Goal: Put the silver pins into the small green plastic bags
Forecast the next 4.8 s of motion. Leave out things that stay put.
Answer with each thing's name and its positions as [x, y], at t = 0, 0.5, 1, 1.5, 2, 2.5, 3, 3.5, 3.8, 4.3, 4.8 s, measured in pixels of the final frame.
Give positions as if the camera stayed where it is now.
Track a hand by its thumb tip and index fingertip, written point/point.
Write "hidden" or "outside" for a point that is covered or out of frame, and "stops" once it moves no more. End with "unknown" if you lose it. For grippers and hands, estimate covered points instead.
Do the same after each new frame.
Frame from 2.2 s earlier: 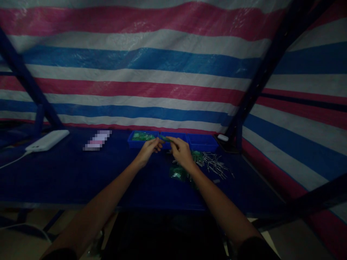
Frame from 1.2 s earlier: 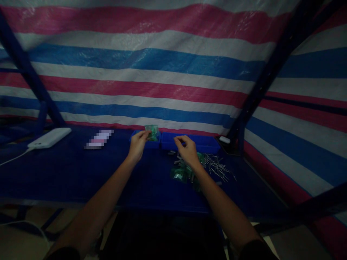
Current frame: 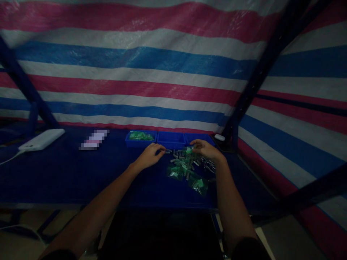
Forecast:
small green plastic bag: [189, 152] [166, 146] [171, 145] [170, 142] [166, 150] [169, 156] [170, 156] [172, 156] [170, 157] [167, 155] [163, 144]
small green plastic bag: [198, 186] [198, 186] [198, 186] [198, 186] [198, 186] [198, 186] [198, 186] [198, 186] [196, 188] [181, 173] hidden
bunch of green plastic bags: [177, 170] [177, 170] [177, 170] [177, 170] [177, 170] [177, 170] [177, 170] [177, 170] [177, 170] [171, 171] [170, 176]
pile of silver pins: [207, 164] [207, 164] [207, 164] [207, 164] [206, 163] [199, 161] [189, 160] [192, 160] [190, 159] [190, 156] [190, 163]
left hand: [165, 152]/[167, 152] [164, 145]/[166, 148] [161, 147]/[167, 142] [164, 137]/[167, 145] [164, 147]/[164, 146] [170, 155]/[170, 155] [170, 152]/[171, 151] [172, 148]/[171, 149] [169, 150]/[168, 153] [167, 148]/[166, 151] [162, 139]/[163, 139]
right hand: [193, 150]/[190, 145] [171, 150]/[165, 150] [172, 142]/[172, 149] [174, 143]/[172, 142] [195, 148]/[193, 144] [196, 153]/[197, 150] [182, 150]/[182, 149] [203, 165]/[199, 157] [197, 193]/[199, 161] [180, 180]/[181, 157] [178, 135]/[173, 147]

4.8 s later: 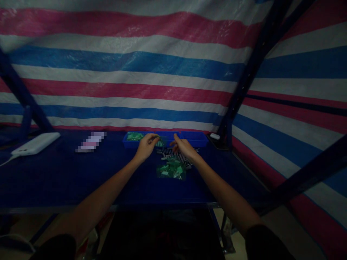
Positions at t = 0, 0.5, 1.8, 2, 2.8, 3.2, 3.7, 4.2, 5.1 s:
small green plastic bag: [160, 143] [166, 137] [164, 141] [160, 139] [156, 141] [153, 145] [156, 143] [159, 142] [162, 143]
left hand: [159, 138]/[160, 139] [158, 142]/[160, 139] [156, 146]/[159, 145] [155, 143]/[156, 144] [154, 141]/[151, 140] [154, 142]/[152, 140] [150, 143]/[151, 142] [151, 141]/[154, 142] [156, 147]/[157, 146]
right hand: [174, 135]/[170, 146] [168, 134]/[169, 132] [165, 139]/[164, 137] [165, 140]/[163, 139] [164, 143]/[160, 138] [157, 141]/[158, 141] [160, 142]/[162, 140] [163, 140]/[165, 142] [165, 136]/[164, 143]

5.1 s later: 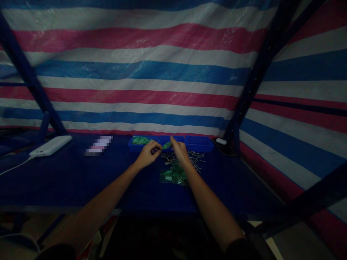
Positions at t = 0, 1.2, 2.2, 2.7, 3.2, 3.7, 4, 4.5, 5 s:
small green plastic bag: [166, 146] [164, 143] [159, 142] [165, 145] [163, 142] [161, 143] [165, 143] [164, 141] [162, 140]
left hand: [160, 150]/[161, 149] [160, 147]/[161, 146] [153, 137]/[160, 147] [161, 149]/[166, 144] [162, 147]/[163, 148] [158, 142]/[159, 148] [160, 146]/[162, 144] [160, 144]/[163, 145] [157, 142]/[157, 143]
right hand: [170, 139]/[168, 146] [169, 139]/[165, 146] [162, 148]/[161, 147] [169, 139]/[167, 147] [166, 142]/[163, 142] [167, 143]/[162, 143] [172, 135]/[165, 144] [168, 142]/[165, 143] [168, 145]/[162, 142]

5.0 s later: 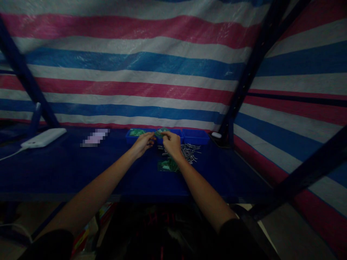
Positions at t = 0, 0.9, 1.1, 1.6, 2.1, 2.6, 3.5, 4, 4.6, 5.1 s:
left hand: [155, 134]/[155, 135] [157, 140]/[158, 137] [154, 133]/[158, 138] [152, 135]/[155, 138] [155, 136]/[159, 135] [159, 136]/[161, 140] [157, 137]/[160, 136] [151, 128]/[157, 137] [157, 137]/[161, 135] [153, 129]/[158, 138]
right hand: [165, 137]/[159, 134] [165, 134]/[163, 140] [163, 137]/[161, 137] [163, 140]/[159, 136] [167, 129]/[161, 138] [165, 134]/[165, 133] [167, 129]/[164, 137] [161, 135]/[158, 133] [168, 129]/[163, 138] [163, 136]/[160, 133]

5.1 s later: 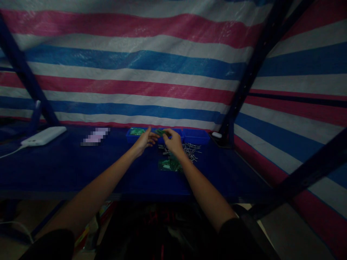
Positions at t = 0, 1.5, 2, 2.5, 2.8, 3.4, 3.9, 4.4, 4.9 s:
left hand: [153, 128]/[158, 137] [155, 132]/[155, 136] [162, 139]/[162, 139] [156, 133]/[156, 134] [160, 139]/[163, 137] [157, 133]/[156, 135] [163, 140]/[165, 139] [158, 134]/[157, 133] [154, 129]/[158, 136]

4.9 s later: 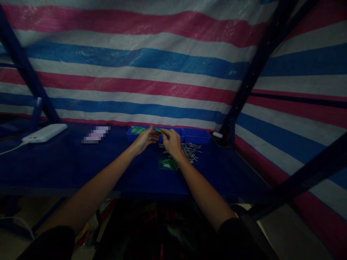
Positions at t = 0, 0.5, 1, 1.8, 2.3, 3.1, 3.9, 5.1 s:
small green plastic bag: [157, 131] [142, 123] [142, 130] hidden hidden hidden hidden hidden
silver pin: hidden hidden hidden hidden hidden [168, 144] [167, 133] [165, 135]
left hand: [155, 127]/[159, 134] [141, 124]/[139, 123] [144, 130]/[143, 125] [171, 140]/[169, 141] [202, 156]/[193, 153] [165, 150]/[165, 151] [166, 136]/[167, 136] [163, 131]/[164, 138]
right hand: [164, 134]/[159, 130] [163, 133]/[161, 131] [163, 134]/[161, 134] [157, 146]/[156, 142] unknown

